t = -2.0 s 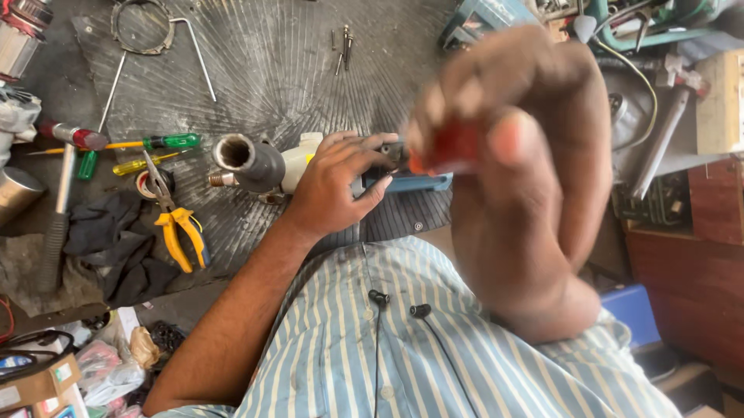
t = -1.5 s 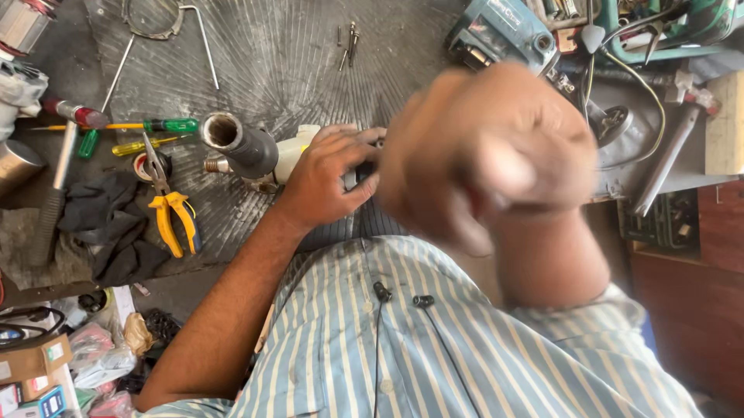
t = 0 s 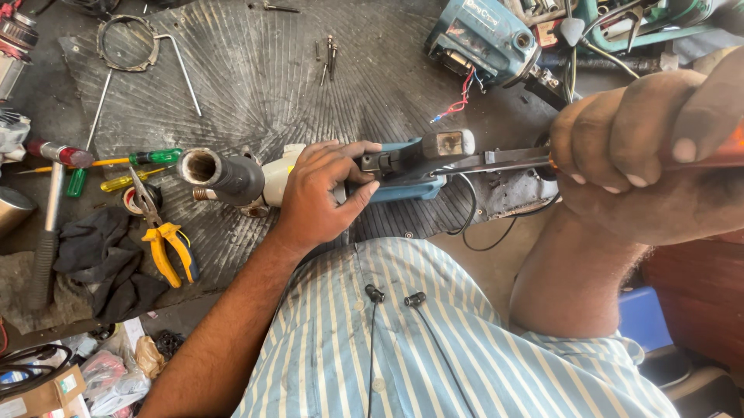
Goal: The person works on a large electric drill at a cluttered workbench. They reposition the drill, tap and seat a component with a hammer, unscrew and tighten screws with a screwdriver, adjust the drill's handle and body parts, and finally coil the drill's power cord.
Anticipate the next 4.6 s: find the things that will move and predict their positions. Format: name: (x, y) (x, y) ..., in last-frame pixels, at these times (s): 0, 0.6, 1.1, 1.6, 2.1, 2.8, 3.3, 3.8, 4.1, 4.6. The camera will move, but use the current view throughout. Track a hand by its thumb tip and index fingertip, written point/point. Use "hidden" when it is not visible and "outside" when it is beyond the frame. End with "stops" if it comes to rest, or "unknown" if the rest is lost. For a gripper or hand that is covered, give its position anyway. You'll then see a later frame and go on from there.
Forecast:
long orange-handled screwdriver: (558, 163) (555, 337) (548, 221) (543, 137) (539, 151) (627, 187) (476, 154) (431, 168) (445, 179) (457, 220)
left hand: (375, 187)/(360, 187) (375, 187)/(364, 182) (379, 198)/(364, 185) (369, 189)/(370, 142) (362, 194)/(370, 143) (358, 155)/(367, 138) (356, 170)/(382, 141) (364, 181)/(373, 152) (361, 178)/(378, 154) (362, 186)/(387, 165)
right hand: outside/(686, 154) (591, 357)/(533, 340) (692, 179)/(620, 216) (726, 127)/(635, 138) outside/(631, 103) outside/(725, 186) (695, 163)/(525, 110) (504, 175)/(451, 118) (516, 181)/(456, 145) (540, 256)/(486, 200)

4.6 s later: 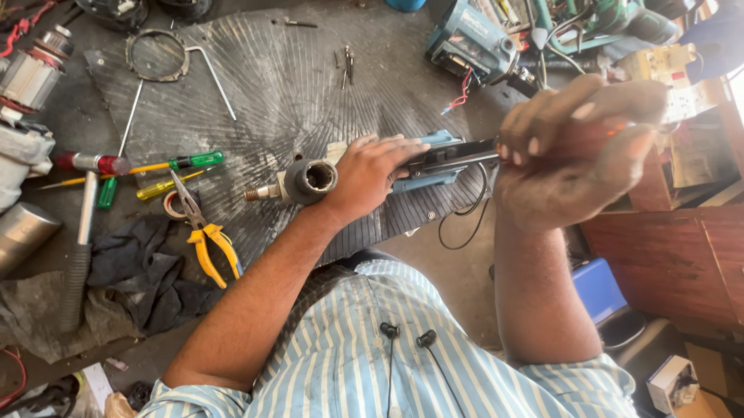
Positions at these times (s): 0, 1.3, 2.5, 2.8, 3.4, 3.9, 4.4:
large blue and grey electric drill: (374, 170) (391, 165) (387, 184) (387, 182) (389, 180) (388, 177) (404, 182)
long orange-handled screwdriver: (546, 145) (120, 266) (168, 192) stops
left hand: (398, 169)/(423, 146) (214, 246)/(197, 215) (327, 253)/(311, 238) (331, 248)/(317, 236) (333, 252)/(319, 237) (310, 244)/(332, 240) (313, 246)/(322, 240)
right hand: (645, 131)/(591, 112) (522, 198)/(506, 144) (441, 240)/(460, 227) (431, 226)/(453, 193) (416, 223)/(419, 208) (480, 220)/(485, 214) (453, 214)/(440, 232)

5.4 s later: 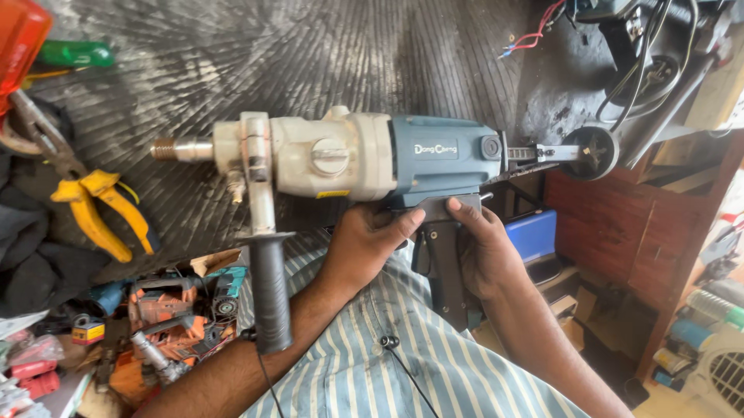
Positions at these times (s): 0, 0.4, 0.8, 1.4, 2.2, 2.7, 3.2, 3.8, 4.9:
large blue and grey electric drill: (389, 157) (392, 153) (415, 147) (432, 164) (465, 116) (454, 117) (444, 118) (460, 131) (460, 131)
small dark screw: hidden hidden hidden hidden outside outside hidden hidden (586, 94)
thin metal screw: outside outside outside outside outside outside hidden hidden (512, 82)
left hand: (413, 216)/(416, 211) (411, 225)/(396, 220) (401, 215)/(432, 194) (428, 163)/(458, 101) (459, 122)/(469, 60) (437, 142)/(444, 68) outside outside (510, 95)/(504, 52)
right hand: (456, 201)/(436, 201) (450, 196)/(433, 198) (455, 180)/(435, 177) (488, 180)/(551, 128) (450, 120)/(482, 73) (465, 141)/(491, 80) (476, 133)/(494, 94) (528, 31)/outside (544, 83)/(535, 65)

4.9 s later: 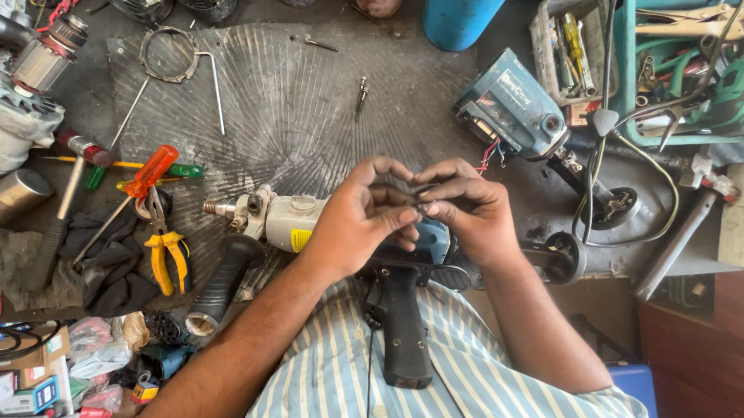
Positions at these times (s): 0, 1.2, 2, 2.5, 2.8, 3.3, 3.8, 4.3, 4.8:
large blue and grey electric drill: (349, 230) (349, 227) (348, 225) (349, 223) (350, 221) (344, 203) (347, 199) (353, 200) (379, 203)
thin metal screw: (421, 202) (438, 283) hidden hidden hidden hidden hidden hidden hidden
left hand: (408, 209)/(405, 182) (359, 286)/(360, 281) (368, 278)/(363, 265) (371, 278)/(361, 265) (369, 271)/(369, 259) (391, 202)/(380, 177) (389, 172)/(385, 163) (396, 181)/(385, 167) (208, 227)/(194, 224)
right hand: (434, 203)/(432, 192) (451, 292)/(448, 282) (428, 290)/(438, 280) (428, 283)/(428, 273) (426, 273)/(439, 270) (451, 209)/(457, 202) (454, 181)/(459, 178) (463, 193)/(465, 183) (472, 204)/(476, 198)

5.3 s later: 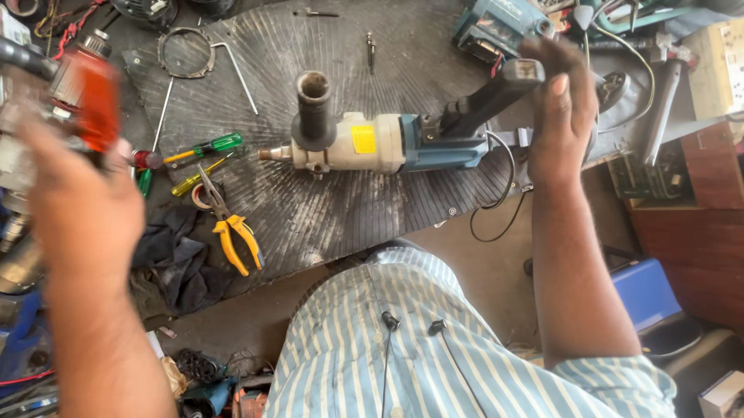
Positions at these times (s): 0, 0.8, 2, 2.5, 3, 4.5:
large blue and grey electric drill: (401, 142) (418, 142) (419, 130) (425, 136) stops
long orange-handled screwdriver: (95, 110) outside outside outside outside hidden
left hand: (131, 151)/(92, 134) (502, 1)/outside outside outside outside outside
right hand: (552, 85)/(545, 47) (449, 68)/(468, 50) (445, 71)/(461, 59) (457, 67)/(466, 51) (459, 80)/(466, 59) (456, 91)/(469, 65)

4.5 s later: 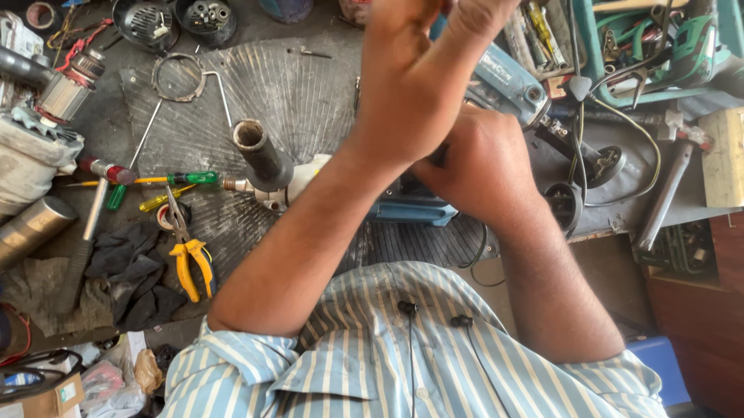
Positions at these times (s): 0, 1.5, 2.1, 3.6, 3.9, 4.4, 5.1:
large blue and grey electric drill: (378, 200) (372, 194) (344, 182) (374, 199) (375, 202) stops
long orange-handled screwdriver: hidden (440, 118) hidden hidden (410, 177) hidden hidden
left hand: (500, 19)/(509, 18) (513, 52)/(506, 81) (549, 68)/(530, 108) (489, 38)/(481, 87) (465, 39)/(471, 82) (475, 65)/(492, 93) (457, 72)/(474, 94)
right hand: (416, 158)/(430, 135) (419, 167)/(428, 154) (401, 170)/(415, 135) (406, 166)/(418, 143) (411, 151)/(419, 141) (420, 147)/(421, 136) (419, 172)/(416, 157)

